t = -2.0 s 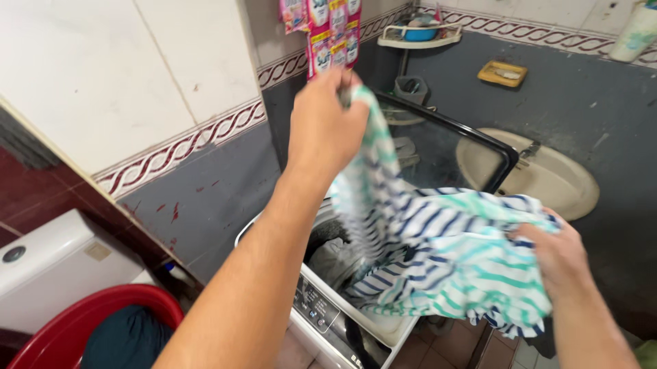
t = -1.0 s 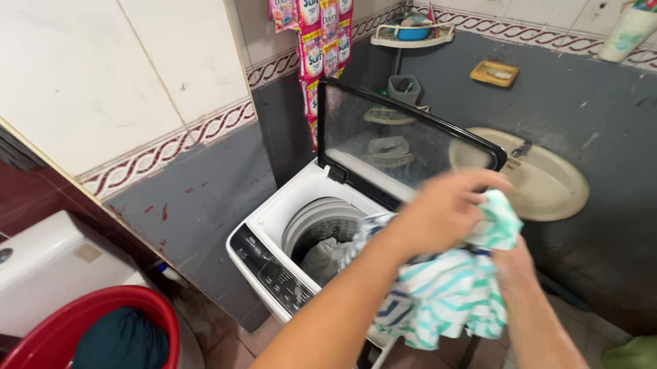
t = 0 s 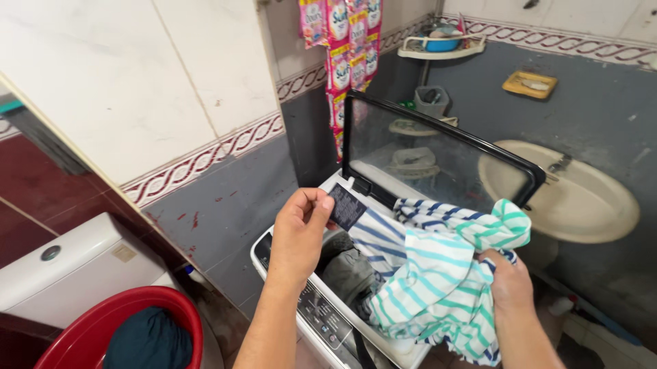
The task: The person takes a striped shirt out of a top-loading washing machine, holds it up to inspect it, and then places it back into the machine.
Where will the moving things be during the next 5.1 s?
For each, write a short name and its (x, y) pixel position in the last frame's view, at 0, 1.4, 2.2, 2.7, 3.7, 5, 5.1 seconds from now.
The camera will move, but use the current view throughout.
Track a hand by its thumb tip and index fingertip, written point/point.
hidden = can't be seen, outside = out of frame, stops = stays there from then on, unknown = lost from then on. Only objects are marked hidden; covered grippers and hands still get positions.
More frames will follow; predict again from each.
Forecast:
white shirt with navy and teal stripes: (436, 275) (419, 274) (417, 276) (414, 280) (415, 277) (427, 271) (428, 272)
left hand: (330, 200)/(334, 201) (330, 251)/(341, 241) (356, 259)/(358, 249) (334, 259)/(337, 240) (328, 252)/(329, 244) (335, 255)/(340, 249) (335, 257)/(339, 249)
right hand: (484, 253)/(481, 246) (448, 260)/(448, 251) (446, 262)/(444, 256) (448, 263)/(446, 256) (445, 262)/(442, 257) (465, 256)/(464, 245) (465, 256)/(463, 246)

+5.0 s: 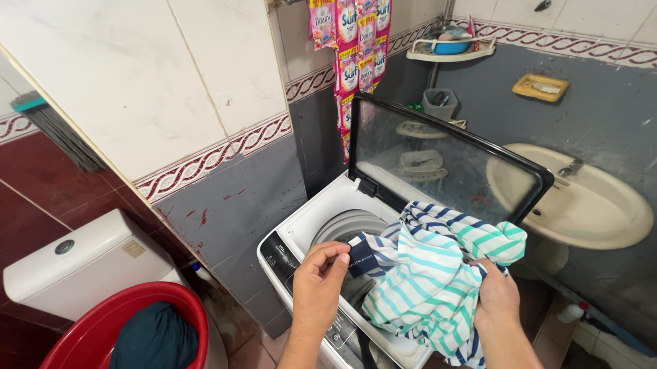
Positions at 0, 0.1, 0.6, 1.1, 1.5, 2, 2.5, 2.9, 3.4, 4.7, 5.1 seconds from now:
white shirt with navy and teal stripes: (436, 275) (437, 276) (430, 273) (412, 279) (452, 272) (511, 268) (488, 268) (430, 206) (420, 237) (356, 265) (329, 315)
left hand: (345, 256)/(349, 250) (344, 258)/(348, 250) (377, 221)/(379, 208) (428, 266)/(414, 233) (349, 263)/(348, 250) (388, 295)/(369, 257) (334, 189)/(333, 192) (326, 57)/(324, 54) (320, 141)/(317, 140) (346, 266)/(345, 238) (293, 325)/(289, 309)
right hand: (475, 261)/(474, 249) (475, 261)/(473, 250) (458, 255)/(460, 247) (438, 268)/(436, 257) (493, 249)/(494, 242) (595, 268)/(594, 255) (589, 248)/(578, 244) (515, 218)/(513, 210) (480, 231)/(479, 222) (335, 261)/(336, 241) (385, 246)/(380, 238)

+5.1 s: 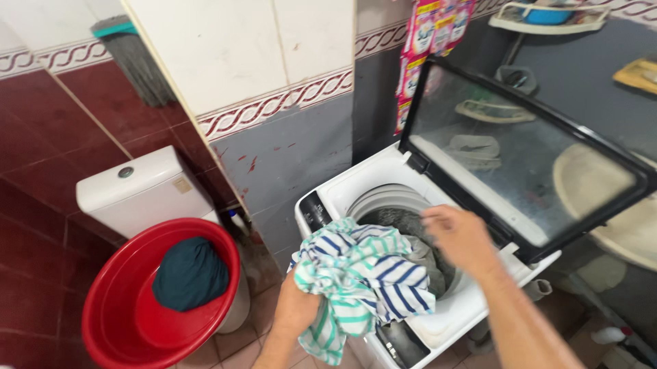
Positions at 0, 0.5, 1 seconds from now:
white shirt with navy and teal stripes: (357, 279) (315, 283) (308, 279)
left hand: (322, 281)/(318, 266) (271, 296)/(262, 287) (248, 282)/(240, 272)
right hand: (428, 221)/(423, 213) (413, 270)/(412, 256) (416, 227)/(417, 226)

